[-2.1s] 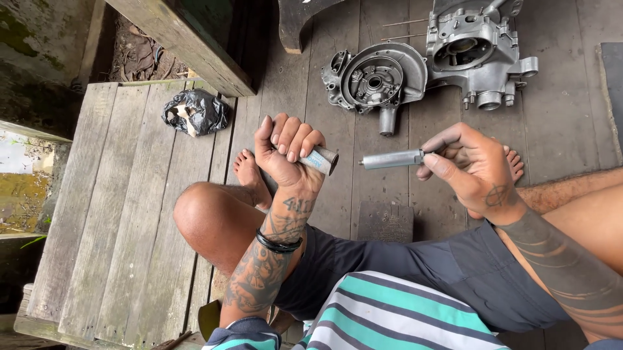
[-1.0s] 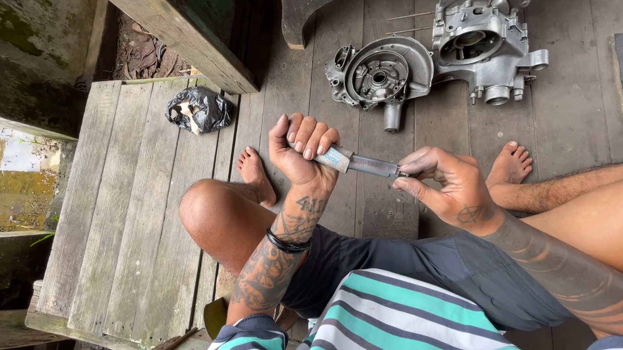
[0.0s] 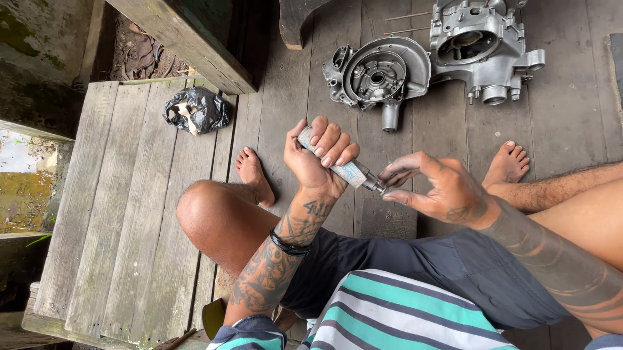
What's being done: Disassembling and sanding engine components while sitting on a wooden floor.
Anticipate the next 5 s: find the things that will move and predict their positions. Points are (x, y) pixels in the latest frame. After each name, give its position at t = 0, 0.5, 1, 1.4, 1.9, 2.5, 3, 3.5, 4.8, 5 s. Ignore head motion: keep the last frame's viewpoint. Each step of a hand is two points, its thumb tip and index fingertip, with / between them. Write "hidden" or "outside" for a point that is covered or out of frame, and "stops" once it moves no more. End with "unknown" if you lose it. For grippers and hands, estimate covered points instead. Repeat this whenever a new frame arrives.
metal cylindrical shaft: (364, 178) (352, 160) (340, 144) (338, 138) (325, 129) (366, 157) (407, 161) hidden (428, 45) (425, 56)
red sandpaper sheet: (336, 161) (358, 170) (367, 173) (375, 182) (358, 171) (373, 190) (407, 167) (404, 151) (408, 66) (415, 76)
left hand: (303, 120)/(311, 144) (332, 131)/(337, 153) (332, 124)/(347, 154) (343, 124)/(362, 162) (357, 121)/(344, 146) (393, 154)/(382, 168) (430, 161)/(420, 175) (434, 140)/(412, 163) (412, 69)/(407, 69) (418, 81)/(412, 78)
right hand: (387, 195)/(388, 169) (381, 195)/(384, 157) (378, 185)/(376, 163) (378, 181)/(379, 170) (390, 194)/(373, 164) (402, 134)/(395, 143) (405, 163)/(394, 177) (411, 171)/(405, 182) (424, 50)/(427, 41) (421, 63)/(419, 55)

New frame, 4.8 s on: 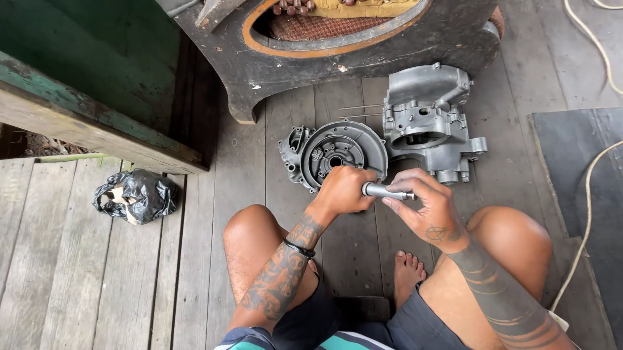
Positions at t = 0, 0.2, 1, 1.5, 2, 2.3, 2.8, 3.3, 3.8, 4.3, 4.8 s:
metal cylindrical shaft: (389, 192) (387, 198) (364, 218) (371, 223) (368, 218) (365, 217) stops
red sandpaper sheet: (368, 189) (376, 195) (353, 213) (361, 218) (360, 215) hidden hidden hidden hidden hidden hidden
left hand: (372, 192)/(367, 191) (379, 201)/(373, 196) (354, 223)/(347, 217) (360, 228)/(352, 220) (360, 224)/(349, 216) (358, 223)/(348, 215) (358, 222)/(348, 214) (355, 221)/(345, 214) (355, 220)/(346, 213) stops
right hand: (385, 197)/(387, 189) (383, 204)/(380, 197) (366, 227)/(372, 216) (370, 230)/(377, 221) (367, 226)/(371, 213) (364, 224)/(371, 216) (363, 224)/(367, 209) (361, 222)/(367, 212) (359, 220)/(364, 209) (363, 225)/(372, 214) (365, 221)/(374, 216)

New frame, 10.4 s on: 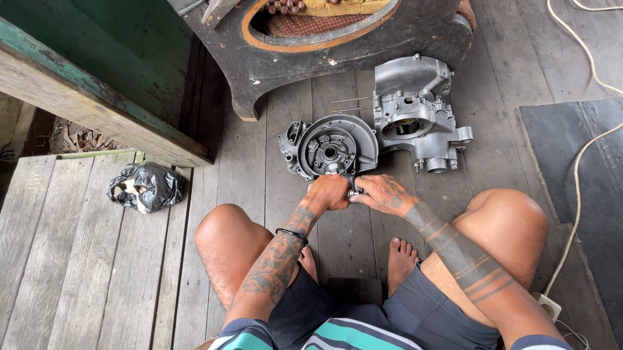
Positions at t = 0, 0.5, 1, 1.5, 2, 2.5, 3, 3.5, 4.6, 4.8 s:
metal cylindrical shaft: (351, 193) (353, 194) (353, 193) (354, 193) (358, 196) (409, 218) (392, 210) (391, 223) (387, 218) (379, 221)
red sandpaper sheet: hidden hidden hidden hidden (345, 194) (319, 206) (299, 225) (300, 232) (298, 211) (299, 207)
left hand: (349, 200)/(342, 196) (349, 201)/(342, 198) (349, 200)/(343, 196) (350, 201)/(343, 197) (346, 202)/(338, 198) (320, 214)/(316, 212) (300, 232)/(299, 232) (301, 238)/(300, 237) (281, 191)/(293, 196) (278, 186)/(292, 187)
right hand: (350, 200)/(363, 194) (353, 201)/(366, 193) (354, 199)/(366, 194) (355, 201)/(367, 193) (368, 203)/(379, 204) (404, 224)/(412, 220) (400, 219)/(403, 213) (400, 220)/(401, 214) (393, 225)/(392, 213) (379, 227)/(382, 217)

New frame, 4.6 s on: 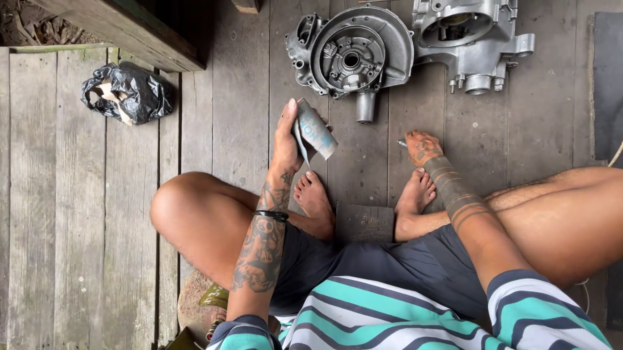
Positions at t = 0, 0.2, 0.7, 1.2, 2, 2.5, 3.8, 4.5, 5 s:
metal cylindrical shaft: (404, 144) (395, 146) (356, 156) (360, 148) (362, 128) stops
red sandpaper sheet: (314, 129) (317, 123) (316, 107) (338, 103) (357, 87) (398, 68) (391, 69) (375, 61) (367, 60)
left hand: (296, 102)/(309, 109) (292, 95)/(308, 98) (270, 82)/(311, 83) (291, 75)/(334, 77) (311, 47)/(339, 54) (340, 68)/(362, 42) (349, 85)/(350, 75) (309, 71)/(350, 61) (318, 68)/(361, 49)
right hand: (408, 151)/(410, 138) (394, 153)/(399, 142) (354, 162)/(358, 136) (370, 149)/(379, 137) (394, 64)/(388, 45) (431, 45)/(432, 34) (440, 62)/(455, 38) (410, 70)/(417, 51) (405, 78)/(415, 34)

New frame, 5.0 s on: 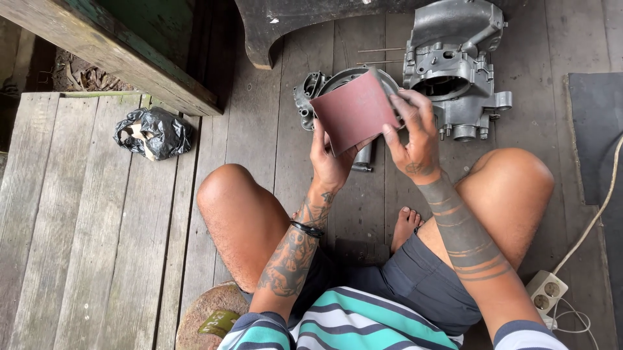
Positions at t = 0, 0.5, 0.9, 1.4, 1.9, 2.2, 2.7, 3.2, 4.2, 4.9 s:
red sandpaper sheet: (355, 112) (362, 107) (371, 111) (359, 131) (329, 169) (335, 192) stops
left hand: (315, 117)/(351, 103) (352, 141)/(337, 98) (360, 162)/(343, 106) (340, 127)/(342, 104) (292, 137)/(287, 139) (341, 209)/(338, 195) (333, 219)/(331, 220) (339, 219)/(338, 221) (333, 210)/(335, 215) (336, 213)/(339, 212)
right hand: (387, 127)/(393, 94) (391, 121)/(396, 108) (383, 129)/(397, 84) (368, 144)/(379, 97) (346, 181)/(347, 181) (349, 209)/(349, 208) (345, 216)/(345, 210) (349, 221)/(351, 217) (350, 212)/(344, 204) (349, 216)/(351, 211)

